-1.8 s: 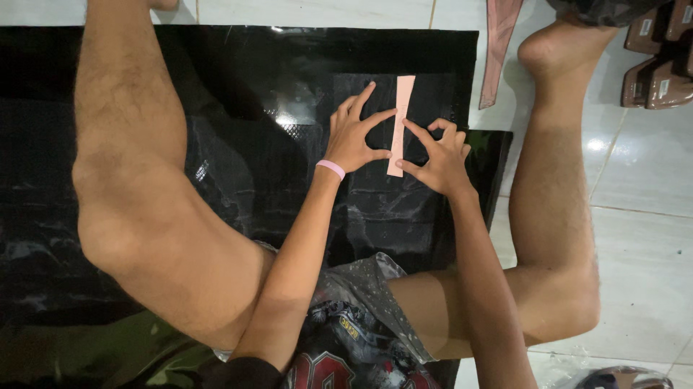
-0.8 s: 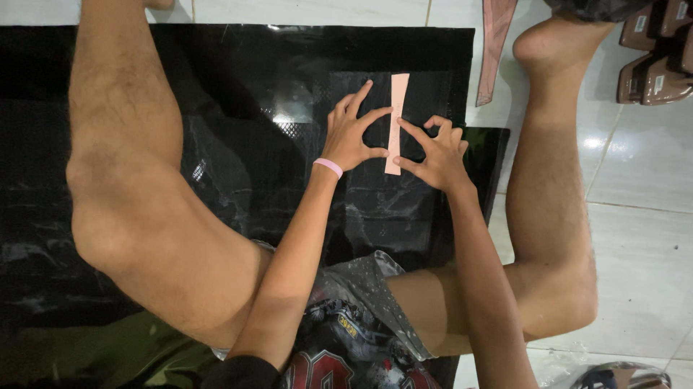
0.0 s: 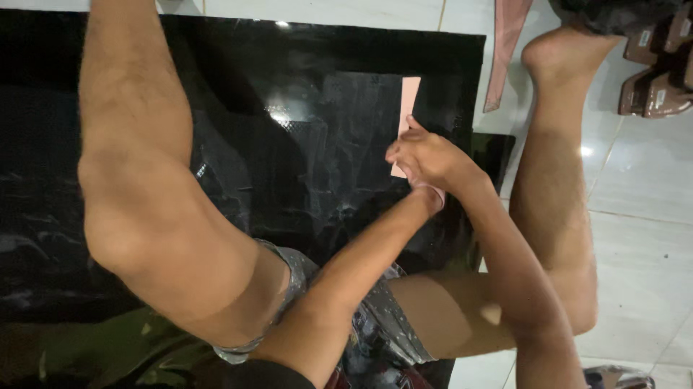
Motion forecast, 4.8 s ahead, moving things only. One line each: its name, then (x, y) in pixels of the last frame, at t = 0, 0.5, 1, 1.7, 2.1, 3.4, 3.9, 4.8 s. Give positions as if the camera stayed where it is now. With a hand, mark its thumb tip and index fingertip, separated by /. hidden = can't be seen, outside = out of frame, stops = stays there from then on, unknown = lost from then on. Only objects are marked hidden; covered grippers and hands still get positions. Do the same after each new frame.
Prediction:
pink paper strip template: (405, 123) (405, 125) (403, 121) (404, 128) (403, 127) (423, 129) stops
left hand: (405, 144)/(424, 125) (395, 154)/(417, 137) (415, 138)/(417, 114) (392, 157)/(397, 139) (389, 157)/(393, 147) (413, 169)/(417, 134) (407, 165)/(413, 112) (410, 167)/(419, 115)
right hand: (400, 162)/(392, 160) (403, 167)/(398, 167) (420, 70)/(413, 70) (421, 141)/(410, 133) (408, 187)/(401, 184) (461, 144)/(463, 136) (418, 181)/(429, 138) (417, 181)/(426, 141)

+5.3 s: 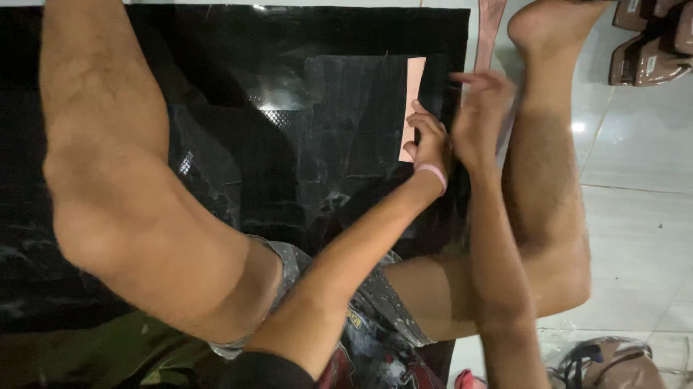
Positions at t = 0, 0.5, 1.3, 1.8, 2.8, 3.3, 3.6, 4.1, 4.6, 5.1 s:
pink paper strip template: (410, 109) (412, 110) (409, 105) (410, 111) (411, 110) (407, 109) (324, 148) (290, 163) stops
thin silver marking pen: hidden hidden (417, 58) (428, 60) (420, 162) (455, 114) (480, 80) (435, 143) (407, 160) (443, 149)
left hand: (403, 140)/(418, 109) (407, 151)/(426, 123) (430, 119)/(424, 99) (396, 131)/(404, 106) (399, 145)/(401, 118) (396, 145)/(417, 103) (345, 176)/(331, 159) (291, 173)/(280, 154) (293, 172)/(278, 155) (314, 172)/(292, 154)
right hand: (455, 97)/(450, 90) (411, 152)/(402, 156) (434, 60)/(421, 54) (449, 75)/(433, 65) (435, 163)/(422, 159) (458, 41)/(447, 33) (504, 65)/(495, 62) (405, 151)/(440, 132) (377, 162)/(417, 147) (429, 145)/(447, 142)

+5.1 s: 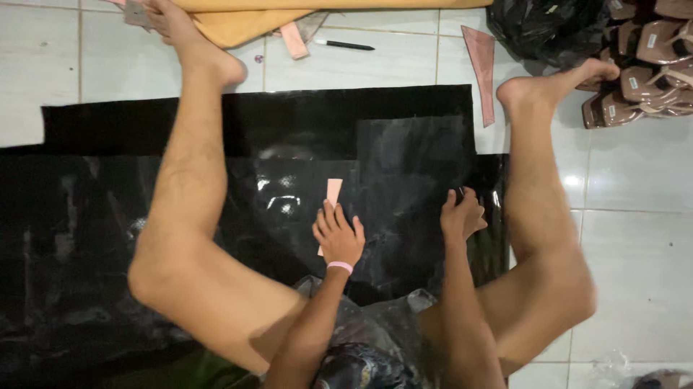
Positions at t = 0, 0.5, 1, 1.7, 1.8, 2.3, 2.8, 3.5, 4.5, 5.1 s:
pink paper strip template: (329, 210) (349, 201) (329, 236) (346, 214) stops
thin silver marking pen: (462, 191) (435, 201) (405, 212) (402, 180) (378, 189) (341, 223) (288, 226) (222, 228) (141, 226) (99, 235)
large dark gray material sheet: (244, 229) (263, 223) (215, 219) stops
left hand: (356, 216)/(337, 202) (376, 218)/(354, 198) (360, 259)/(333, 235) (314, 317)/(308, 316) (306, 302)/(302, 296) (319, 292)/(317, 290) (284, 273)/(278, 263) (195, 256)/(191, 251) (162, 273)/(157, 262) (119, 306)/(118, 314)
right hand: (451, 188)/(465, 186) (481, 155)/(490, 150) (406, 212)/(399, 198) (409, 183)/(400, 169) (384, 187)/(372, 180) (347, 225)/(335, 203) (294, 228)/(284, 207) (229, 232)/(215, 216) (152, 226)/(127, 217) (105, 234)/(84, 224)

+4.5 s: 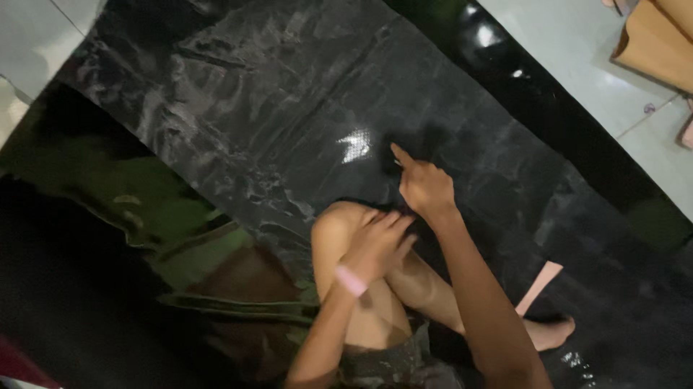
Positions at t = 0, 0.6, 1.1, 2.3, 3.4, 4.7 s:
thin silver marking pen: (400, 163) (357, 133) (312, 90) outside hidden hidden
left hand: (411, 239)/(409, 222) (300, 194)/(293, 199) (300, 192)/(292, 197) (292, 188)/(286, 190) (298, 193)/(290, 201) (344, 324)/(331, 278)
right hand: (409, 173)/(397, 143) (363, 137)/(356, 113) (316, 91)/(308, 71) (188, 6)/outside (408, 160)/(409, 146) (494, 315)/(517, 312)

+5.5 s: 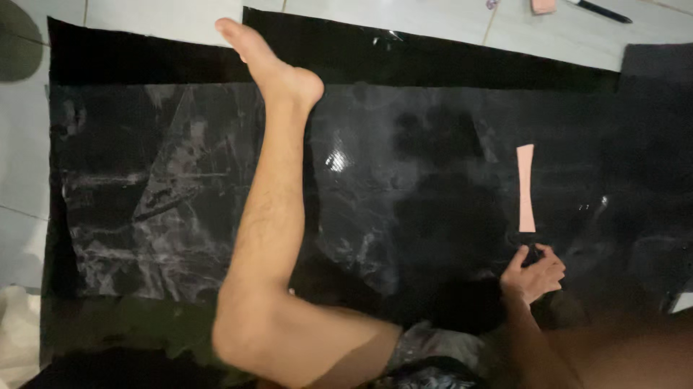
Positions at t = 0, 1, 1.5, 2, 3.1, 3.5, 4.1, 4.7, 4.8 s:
pink paper strip template: (525, 189) (522, 156) (345, 214) (331, 217) (326, 217) (324, 216) (316, 210) stops
left hand: (222, 33)/(227, 32) (142, 307)/(115, 310) (285, 218)/(281, 204) (303, 231)/(292, 208) (297, 216)/(288, 200) (300, 221)/(290, 195) (308, 233)/(307, 191) (308, 238)/(306, 194) (306, 239)/(305, 195)
right hand: (524, 244)/(541, 244) (501, 188)/(514, 171) (350, 255)/(356, 228) (339, 253)/(345, 216) (334, 233)/(336, 224) (334, 255)/(331, 215) (321, 250)/(321, 213) stops

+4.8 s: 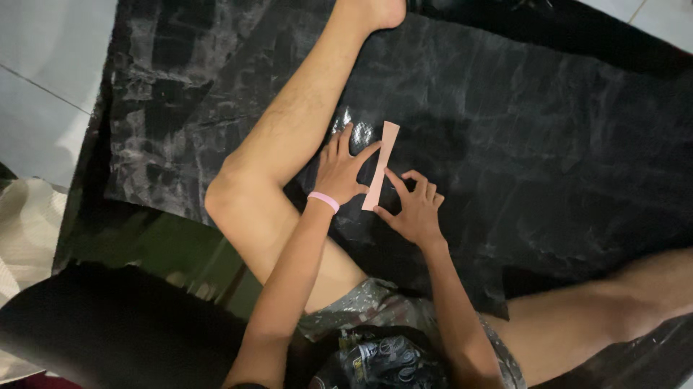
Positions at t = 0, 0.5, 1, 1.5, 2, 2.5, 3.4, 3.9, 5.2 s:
thin silver marking pen: (394, 189) (392, 192) hidden hidden hidden (372, 194) (391, 123) hidden (384, 214)
left hand: (365, 192)/(380, 143) (365, 195)/(378, 144) (365, 196)/(377, 144) (365, 195)/(377, 146) (381, 193)/(396, 164) (385, 208)/(402, 183) (390, 166)/(389, 157) (368, 187)/(381, 152) (368, 192)/(374, 171)
right hand: (376, 211)/(387, 171) (374, 214)/(386, 175) (374, 213)/(386, 176) (376, 211)/(386, 172) (394, 169)/(392, 156) (380, 197)/(374, 204) (407, 123)/(396, 120) (408, 165)/(396, 154) (394, 218)/(386, 213)

